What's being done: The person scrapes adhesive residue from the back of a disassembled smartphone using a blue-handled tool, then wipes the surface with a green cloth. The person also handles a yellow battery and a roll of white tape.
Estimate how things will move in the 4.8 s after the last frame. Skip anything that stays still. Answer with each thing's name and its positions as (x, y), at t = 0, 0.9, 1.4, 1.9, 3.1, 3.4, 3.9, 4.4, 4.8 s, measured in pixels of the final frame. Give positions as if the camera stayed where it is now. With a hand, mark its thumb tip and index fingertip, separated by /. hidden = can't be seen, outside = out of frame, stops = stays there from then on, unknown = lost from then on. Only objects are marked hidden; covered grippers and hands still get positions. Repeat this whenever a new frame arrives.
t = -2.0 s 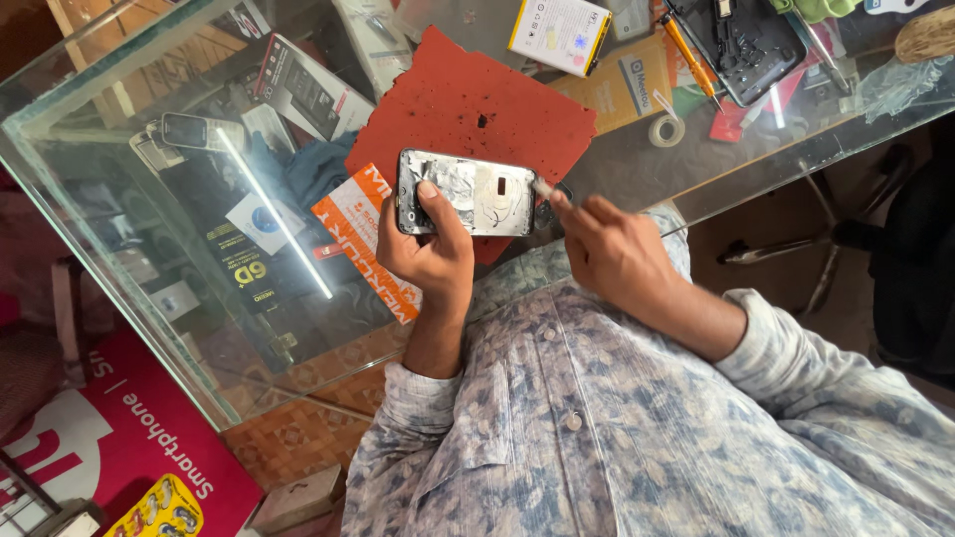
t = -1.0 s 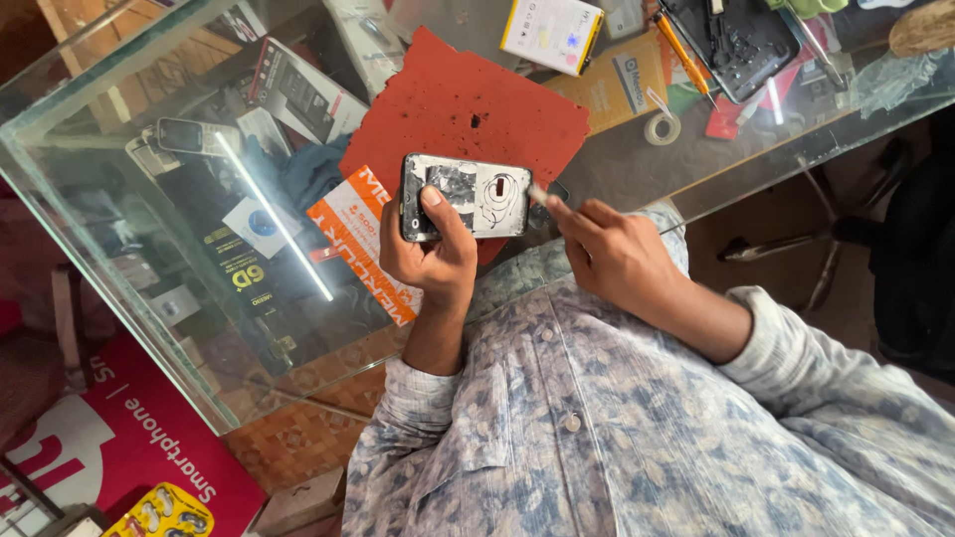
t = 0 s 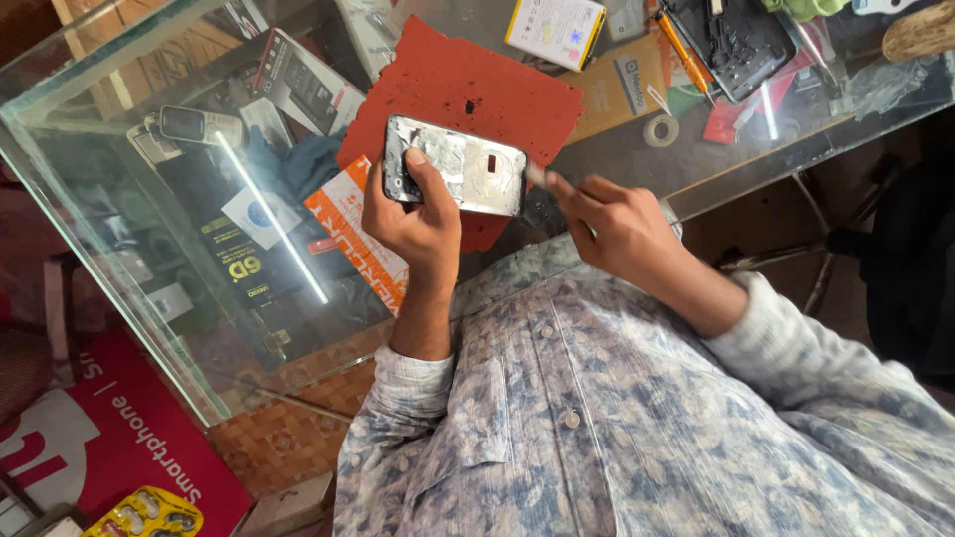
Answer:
silver and black phone frame: (454, 167) (452, 165) (452, 166) (461, 170) (471, 177) (445, 171) (467, 151) stops
blue-handled scraper tool: (552, 186) (568, 189) (562, 178) (573, 174) (552, 232) (602, 211) (550, 147) (492, 94) (535, 211)
left hand: (412, 151)/(407, 152) (406, 145)/(408, 148) (408, 149)/(410, 154) (421, 152)/(422, 159) (437, 162)/(428, 164) (404, 175)/(387, 161) (469, 205)/(427, 177) (497, 195)/(470, 191) (495, 192)/(468, 186)
right hand: (569, 215)/(549, 193) (568, 216)/(547, 167) (565, 202)/(540, 157) (579, 193)/(558, 164) (569, 254)/(542, 231) (594, 215)/(571, 181) (542, 147)/(524, 113) (513, 126)/(490, 85) (562, 225)/(543, 212)

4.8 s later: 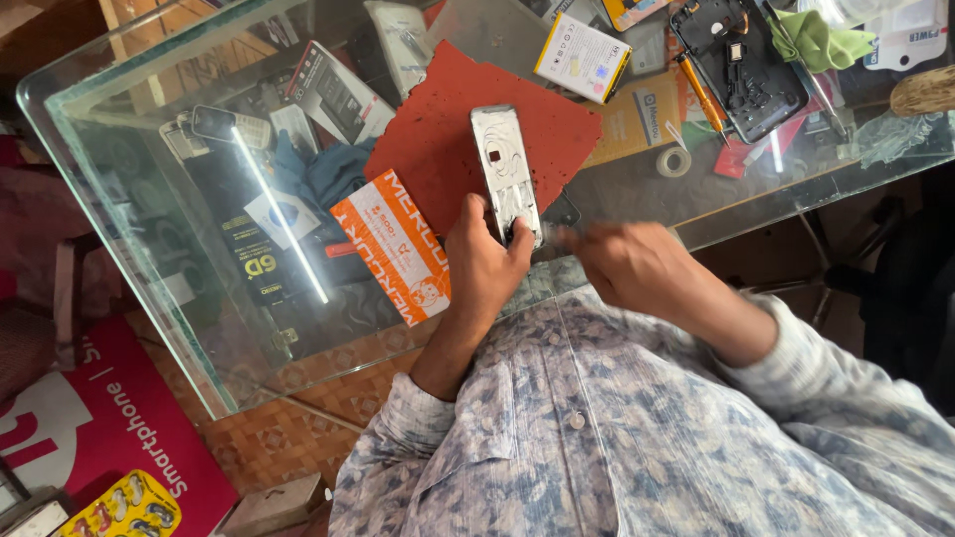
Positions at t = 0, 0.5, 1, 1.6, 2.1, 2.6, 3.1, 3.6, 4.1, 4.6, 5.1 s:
silver and black phone frame: (504, 176) (461, 172) (458, 177) (482, 153) (486, 162) (462, 203) (469, 222) (504, 230) stops
blue-handled scraper tool: (561, 239) (558, 198) (564, 216) (665, 145) (626, 149) stops
green cloth: (821, 39) (821, 39) (821, 39) (821, 39) (824, 29) (733, 80) (546, 94) (556, 170) (555, 175) (562, 172) (560, 181)
left hand: (523, 217)/(498, 209) (503, 197)/(485, 186) (499, 199)/(483, 189) (498, 204)/(477, 193) (467, 203)/(433, 176) (424, 190)/(413, 184) (447, 183)/(435, 172) (491, 185)/(478, 177) stops
right hand: (583, 254)/(566, 241) (572, 224)/(553, 190) (574, 233)/(548, 198) (668, 188)/(677, 140) (839, 49)/(845, 42) (751, 61)/(761, 61) (541, 139)/(530, 92) (559, 162)/(572, 153) (562, 166)/(559, 142) (561, 158)/(563, 134) (567, 161)/(569, 131)

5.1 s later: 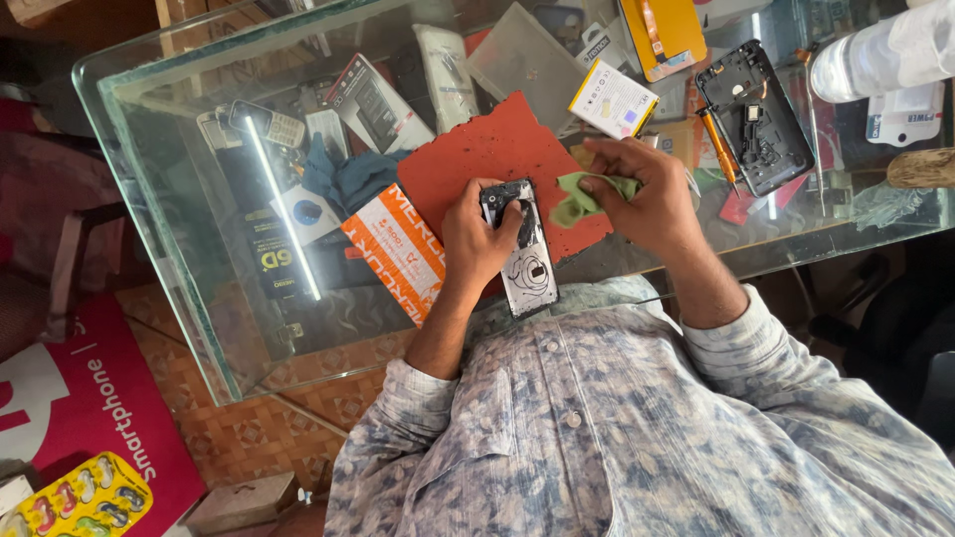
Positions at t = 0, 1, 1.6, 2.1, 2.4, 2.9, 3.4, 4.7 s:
green cloth: (589, 195) (519, 187) (519, 187) (523, 185) (516, 184) (515, 188) (528, 180) (528, 183)
right hand: (587, 185)/(593, 157) (532, 220)/(512, 188) (534, 219)/(514, 185) (531, 212)/(524, 185) (533, 224)/(512, 186) (535, 228)/(509, 192) (530, 218)/(522, 182) (533, 210)/(523, 185)

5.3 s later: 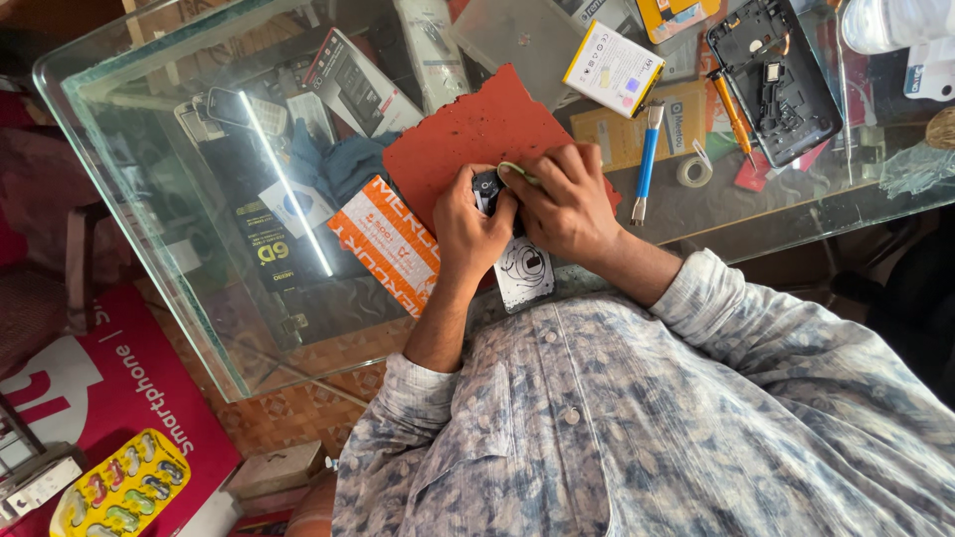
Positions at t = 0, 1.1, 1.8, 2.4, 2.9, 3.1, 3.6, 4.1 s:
silver and black phone frame: (516, 245) (531, 235) (527, 228) (518, 227) (520, 238) (520, 236) (491, 219) (457, 214)
green cloth: (518, 173) (596, 146) (555, 186) (557, 185) (515, 192) (519, 170) (722, 130) (613, 99)
red work mat: (494, 154) (494, 154) (494, 154) (494, 154) (494, 154) (494, 154) (510, 184) (486, 175)
left hand: (508, 190)/(498, 178) (514, 212)/(504, 173) (509, 208)/(501, 170) (502, 184)/(497, 169) (505, 187)/(498, 170) (504, 187)/(498, 172) (463, 176)/(451, 157) (430, 178)/(398, 148)
right hand: (524, 198)/(510, 169) (507, 169)/(521, 157) (558, 125)/(554, 123) (553, 185)/(553, 156) (523, 194)/(514, 173) (526, 194)/(516, 177) (743, 125)/(743, 108) (701, 130)/(726, 88)

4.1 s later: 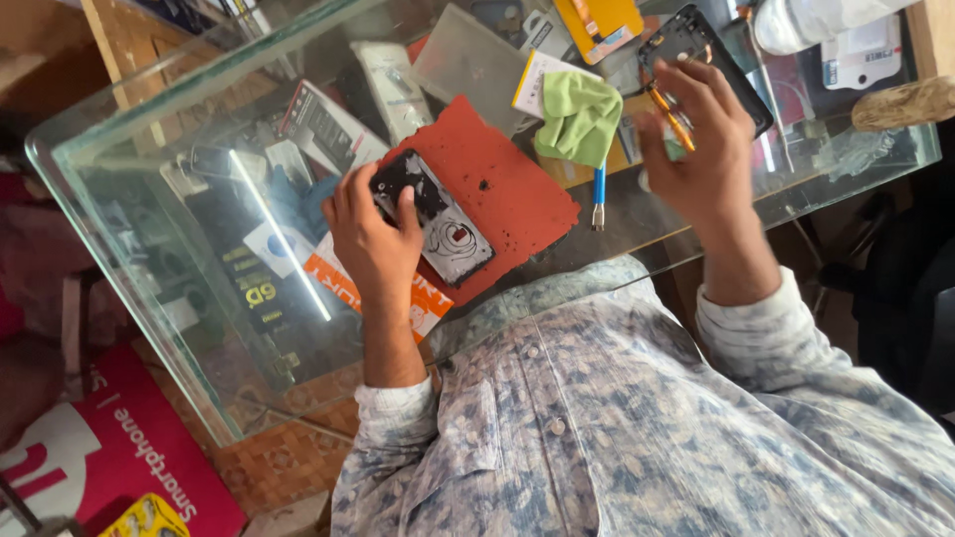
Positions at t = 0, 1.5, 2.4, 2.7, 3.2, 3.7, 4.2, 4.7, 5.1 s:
silver and black phone frame: (431, 218) (411, 189) stops
yellow paper envelope: (582, 158) (617, 168) (558, 187) (483, 238) (343, 275) (348, 271) (344, 275) (356, 264) (369, 463)
yellow replacement screen with flex cable: hidden hidden hidden hidden (556, 191) (567, 167) (538, 199) (538, 178) (552, 165)
orange and white Mercury box: (355, 286) (355, 286) (355, 286) (355, 286) (355, 286) (355, 286) (355, 286) (382, 281) (399, 462)
left hand: (408, 190)/(374, 165) (407, 247)/(372, 231) (571, 328)/(502, 190) (523, 272)/(442, 175) (386, 253)/(303, 229) (381, 239)/(328, 224) (468, 201)/(395, 153) (397, 264)/(347, 272) (386, 456)/(380, 433)
right hand: (649, 113)/(663, 70) (659, 176)/(659, 156) (614, 201)/(608, 157) (566, 185)/(529, 194) (593, 178)/(586, 157) (607, 164)/(609, 134) (561, 219)/(561, 161) (559, 198)/(560, 147) (568, 187)/(572, 137)

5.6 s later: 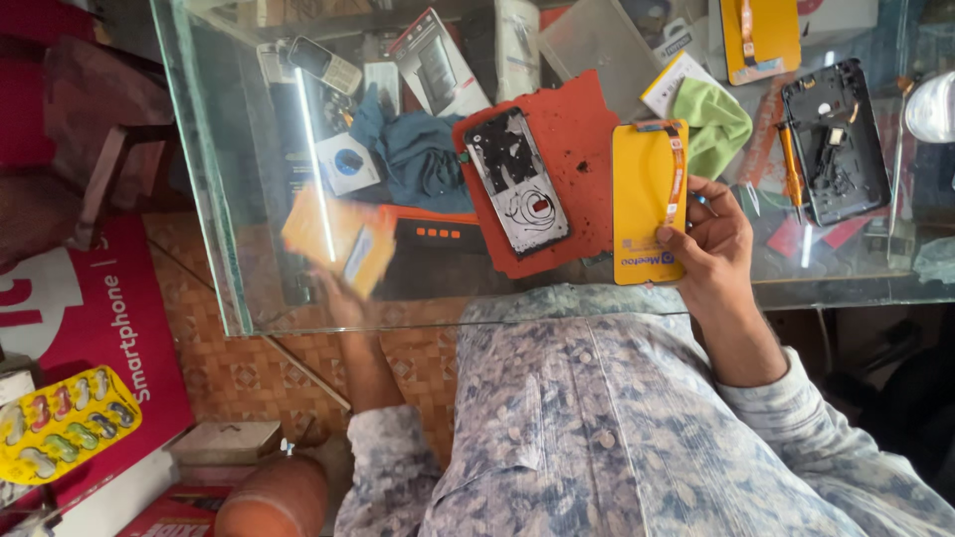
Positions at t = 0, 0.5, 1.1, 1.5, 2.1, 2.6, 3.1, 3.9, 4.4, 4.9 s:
yellow paper envelope: (339, 239) (363, 134) stops
yellow replacement screen with flex cable: (651, 201) (655, 222) (610, 271) (620, 277) (620, 277) (621, 278) (622, 277) (619, 277) (617, 271) (626, 281)
orange and white Mercury box: (381, 313) (362, 174) stops
left hand: (315, 269)/(320, 250) (381, 373)/(373, 376) (608, 183)/(624, 178) (617, 193)/(632, 189) (627, 191)/(640, 189) (630, 191)/(638, 189) (629, 193)/(639, 191) (625, 178)/(631, 192) (597, 167)/(643, 190) (618, 180)/(657, 203)
right hand: (660, 231)/(682, 183) (680, 239)/(697, 207) (634, 262)/(644, 239) (645, 195)/(688, 180) (648, 194)/(701, 173) (645, 199)/(691, 163) (645, 197)/(698, 162) (633, 195)/(675, 184) (778, 162)/(808, 104) (652, 228)/(652, 212)

